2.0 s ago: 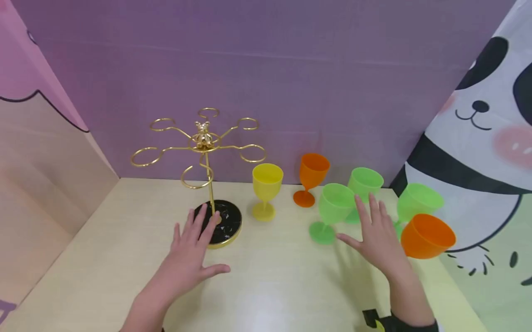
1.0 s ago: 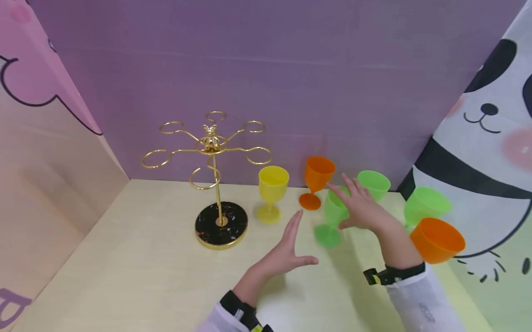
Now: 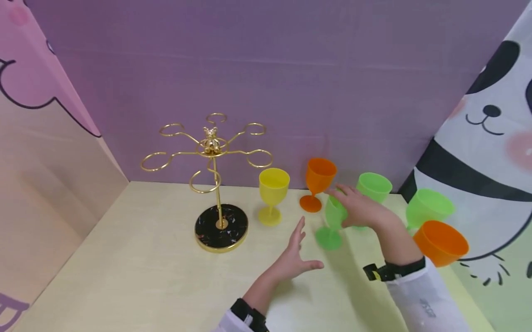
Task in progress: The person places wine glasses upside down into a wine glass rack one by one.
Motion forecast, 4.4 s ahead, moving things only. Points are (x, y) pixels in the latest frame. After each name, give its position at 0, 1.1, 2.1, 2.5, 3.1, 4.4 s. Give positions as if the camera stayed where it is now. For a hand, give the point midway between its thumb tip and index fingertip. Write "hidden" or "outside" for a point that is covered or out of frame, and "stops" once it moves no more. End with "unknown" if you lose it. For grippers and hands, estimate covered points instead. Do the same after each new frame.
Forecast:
green plastic wine glass: (335, 216) (344, 193) (351, 195) (342, 206) (324, 232) (317, 232)
left hand: (315, 239) (311, 225) (312, 211) (312, 204) (318, 219) (318, 233)
right hand: (335, 209) (350, 189) (373, 201) (362, 210) (345, 235) (338, 237)

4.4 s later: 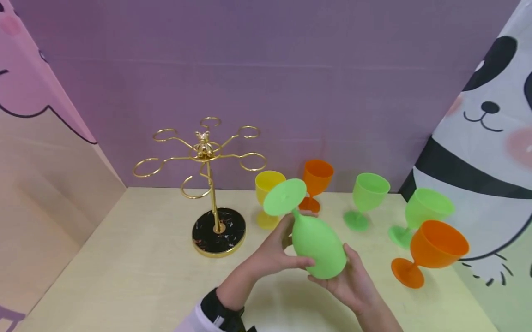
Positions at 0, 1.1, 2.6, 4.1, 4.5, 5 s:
green plastic wine glass: (312, 235) (300, 243) (172, 217) (189, 201) (191, 202) (196, 207)
left hand: (314, 236) (305, 246) (185, 219) (199, 199) (198, 202) (203, 213)

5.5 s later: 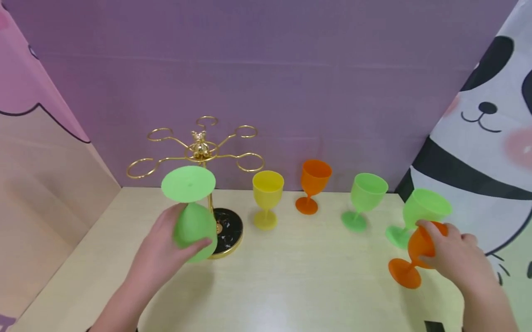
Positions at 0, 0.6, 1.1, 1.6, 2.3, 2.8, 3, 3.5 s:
left hand: (202, 219) (202, 224) (204, 227) (199, 230) (159, 213) (140, 145) (151, 120) (187, 100)

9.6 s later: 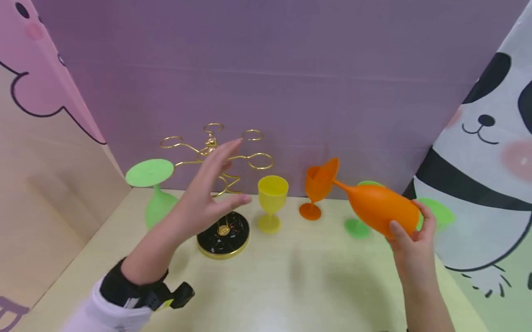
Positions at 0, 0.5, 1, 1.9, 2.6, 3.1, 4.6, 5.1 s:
orange plastic wine glass: hidden (350, 218) (326, 226) (292, 248) (284, 260) (284, 262) (282, 264) (282, 267)

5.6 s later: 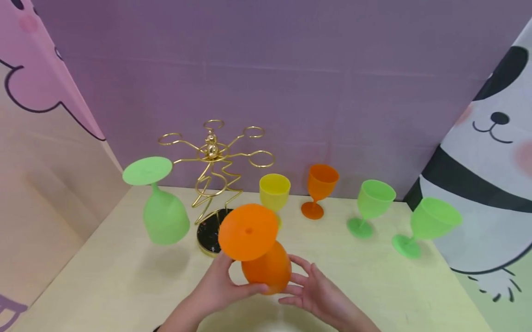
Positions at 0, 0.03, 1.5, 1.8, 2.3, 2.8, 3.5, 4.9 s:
orange plastic wine glass: (260, 256) (258, 254) (201, 221) (201, 219) (202, 214) (209, 212) (212, 211) (218, 222)
left hand: (265, 263) (262, 261) (205, 221) (203, 217) (204, 211) (211, 209) (217, 212) (223, 225)
right hand: (298, 257) (299, 256) (409, 204) (419, 202) (430, 210) (429, 210) (419, 211) (420, 215)

